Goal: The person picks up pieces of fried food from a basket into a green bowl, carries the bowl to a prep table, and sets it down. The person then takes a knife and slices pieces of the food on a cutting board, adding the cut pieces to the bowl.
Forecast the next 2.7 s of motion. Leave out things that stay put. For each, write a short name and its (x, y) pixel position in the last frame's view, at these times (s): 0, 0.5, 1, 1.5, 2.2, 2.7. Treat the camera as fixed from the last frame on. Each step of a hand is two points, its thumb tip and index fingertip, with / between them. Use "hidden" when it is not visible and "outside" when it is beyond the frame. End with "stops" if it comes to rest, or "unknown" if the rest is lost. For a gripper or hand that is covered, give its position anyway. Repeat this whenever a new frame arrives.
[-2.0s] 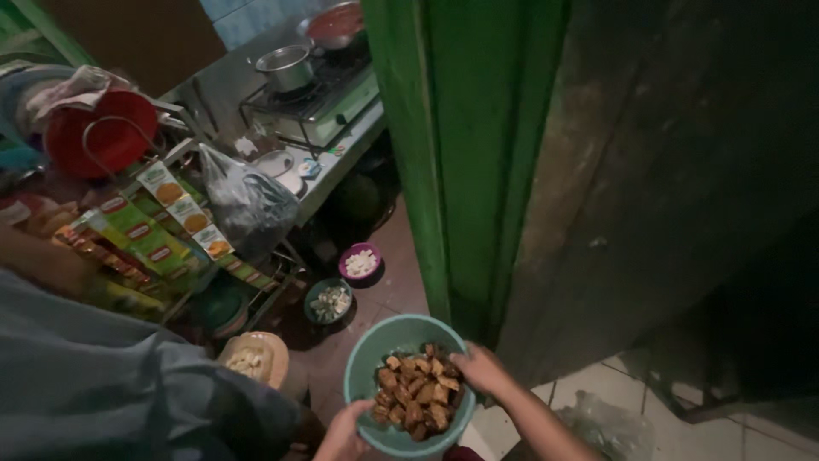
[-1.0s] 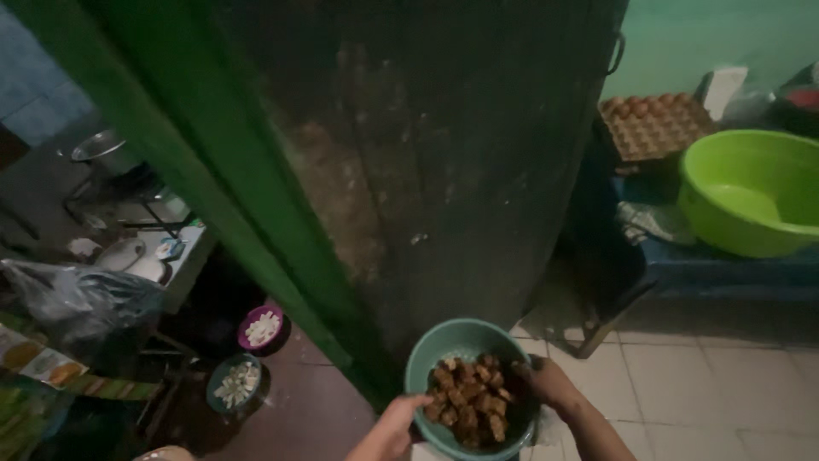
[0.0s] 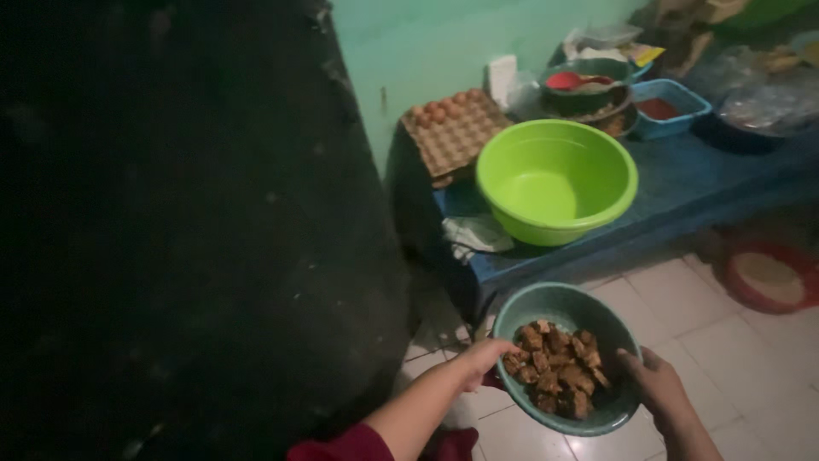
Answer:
teal bowl of fried food chunks: (567, 359) (641, 324) (669, 265) (647, 236) (602, 225) (599, 224)
blue bowl covered with plastic: (761, 102) (761, 102) (761, 102) (761, 102) (766, 108) (748, 127)
left hand: (514, 347)/(523, 354) (594, 307)/(599, 314) (632, 254)/(632, 262) (617, 231)/(611, 238) (576, 226)/(582, 238) (576, 224)/(581, 229)
right hand: (624, 354)/(618, 353) (711, 328)/(704, 332) (734, 258)/(739, 253) (698, 214)/(699, 218) (696, 168)/(695, 166) (739, 167)/(745, 169)

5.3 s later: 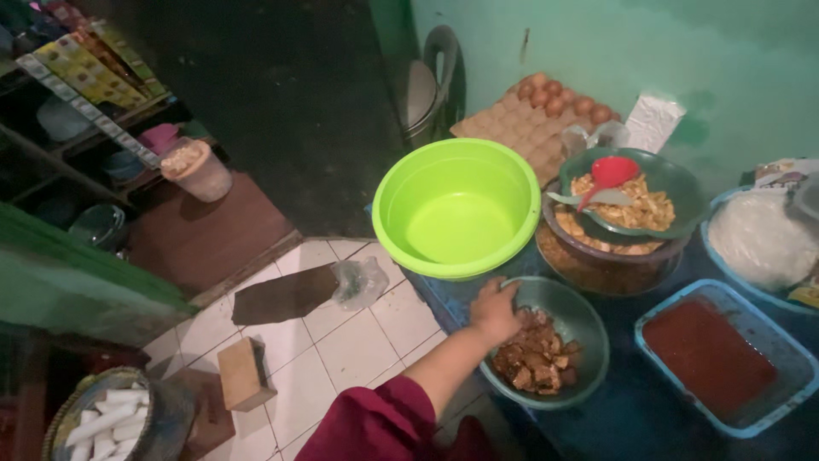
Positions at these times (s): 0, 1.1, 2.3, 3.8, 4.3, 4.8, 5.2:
teal bowl of fried food chunks: (544, 342) (573, 319) hidden hidden hidden hidden hidden
left hand: (525, 315)/(517, 280) (446, 321)/(450, 290) (170, 277)/(160, 268) (140, 156)/(136, 151) (126, 91)/(127, 90) (158, 62)/(158, 57) (163, 33)/(163, 26)
right hand: (782, 359)/(793, 370) (511, 337)/(527, 303) (197, 261)/(200, 249) (158, 143)/(162, 137) (148, 86)/(157, 84) (188, 68)/(198, 65) (203, 44)/(211, 41)

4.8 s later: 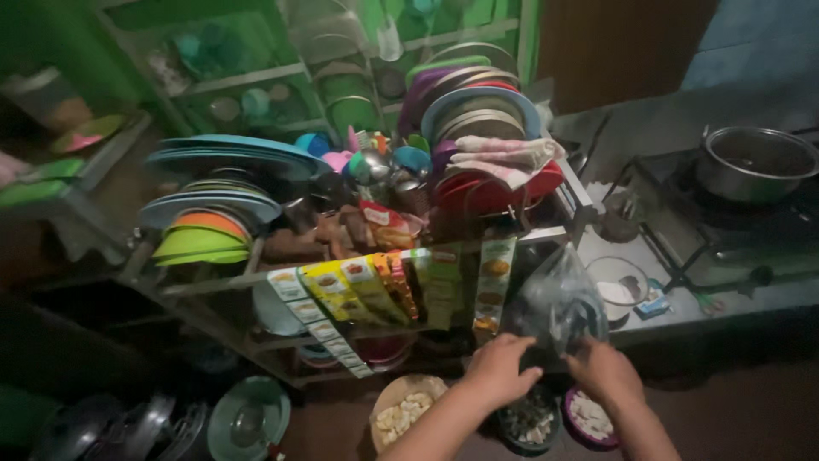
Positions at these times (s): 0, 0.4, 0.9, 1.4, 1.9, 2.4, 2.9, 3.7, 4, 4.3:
cream cutting board: hidden hidden (539, 211) (534, 208) (540, 200) (607, 192) (718, 298) outside outside outside
left hand: (538, 372)/(530, 338) (565, 296)/(562, 267) (574, 218)/(552, 192) (565, 211)/(546, 192) (565, 209)/(544, 191) (581, 212)/(561, 187) (695, 299)/(732, 253) outside outside unknown
right hand: (564, 357)/(576, 344) (592, 290)/(601, 281) (547, 219)/(546, 214) (542, 240)/(540, 209) (546, 225)/(546, 206) (618, 201)/(624, 187) (718, 322)/(734, 313) outside outside outside

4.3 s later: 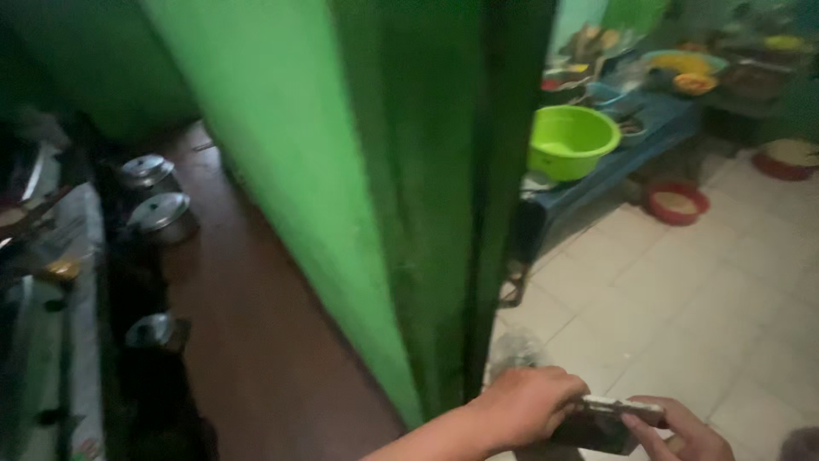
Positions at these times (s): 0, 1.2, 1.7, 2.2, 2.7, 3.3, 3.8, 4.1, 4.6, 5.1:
cream cutting board: (601, 423) (736, 257) (722, 191) (694, 161) (656, 153) (629, 135) hidden hidden hidden hidden
left hand: (573, 412)/(583, 399) (712, 236)/(712, 240) (698, 190)/(697, 184) (683, 169)/(684, 155) (651, 170)/(647, 159) (646, 146)/(630, 140) (593, 124)/(576, 123) (578, 124)/(561, 122) (561, 126)/(544, 131) (534, 114)/(541, 99)
right hand: (634, 422)/(636, 405) (750, 290)/(746, 276) (740, 221)/(734, 208) (715, 183)/(710, 175) (670, 164)/(662, 154) (625, 150)/(620, 144) (571, 123)/(564, 125) (550, 120)/(546, 132) (559, 125)/(551, 130) (558, 114)/(547, 126)

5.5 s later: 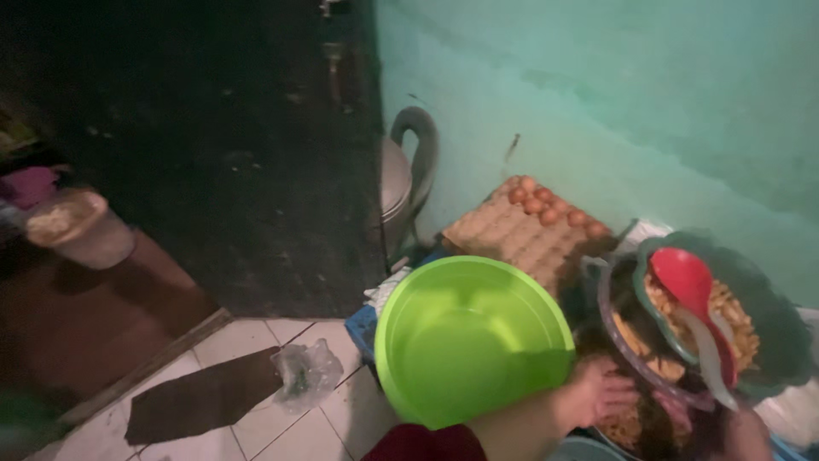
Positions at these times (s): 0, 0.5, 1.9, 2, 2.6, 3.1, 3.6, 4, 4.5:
stacked green and purple bowls with red spoon: (697, 320) (553, 215) (559, 234) stops
left hand: (612, 338)/(638, 361) (586, 389)/(583, 359) outside/(629, 452) outside outside outside outside outside outside
right hand: (716, 377)/(688, 373) (576, 246)/(557, 255) outside outside outside outside outside outside outside

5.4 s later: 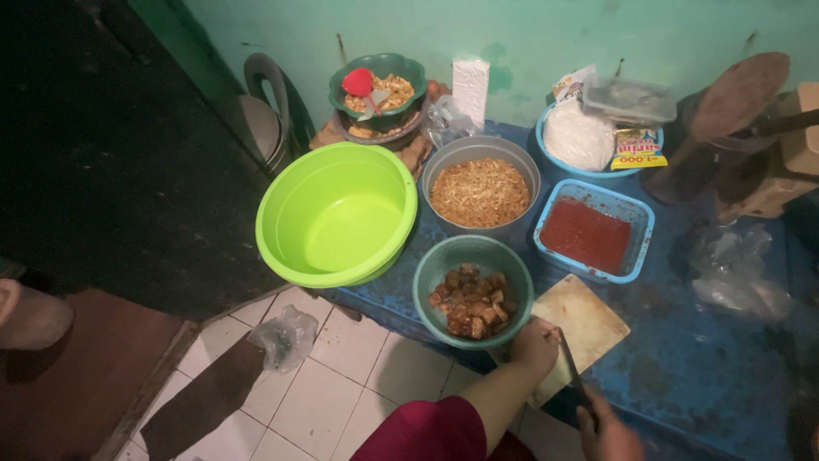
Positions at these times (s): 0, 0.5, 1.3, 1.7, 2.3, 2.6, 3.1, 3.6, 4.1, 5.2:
black-handled knife: (572, 371) (565, 364) (589, 356) (579, 363) (578, 364) (580, 368) (583, 371) (590, 357) (576, 357) (579, 358)
piece of fried food: (555, 336) (550, 330) (563, 335) (572, 335) (570, 334) (570, 332) (568, 334) (565, 337) (565, 336) (559, 331)
left hand: (566, 321)/(560, 318) (560, 317)/(552, 315) (564, 328)/(569, 320) (582, 333)/(582, 325) (582, 334)/(578, 330) (577, 328)/(576, 330) (574, 328)/(572, 332) (578, 332)/(575, 331) (579, 330)/(575, 327) (573, 329)/(570, 326)
right hand: (578, 409)/(588, 382) (569, 395)/(575, 372) (589, 382)/(598, 362) (579, 392)/(588, 375) (578, 391)/(586, 371) (582, 402)/(591, 372) (587, 409)/(592, 381) (593, 390)/(602, 370) (578, 387)/(582, 365) (588, 390)/(591, 367)

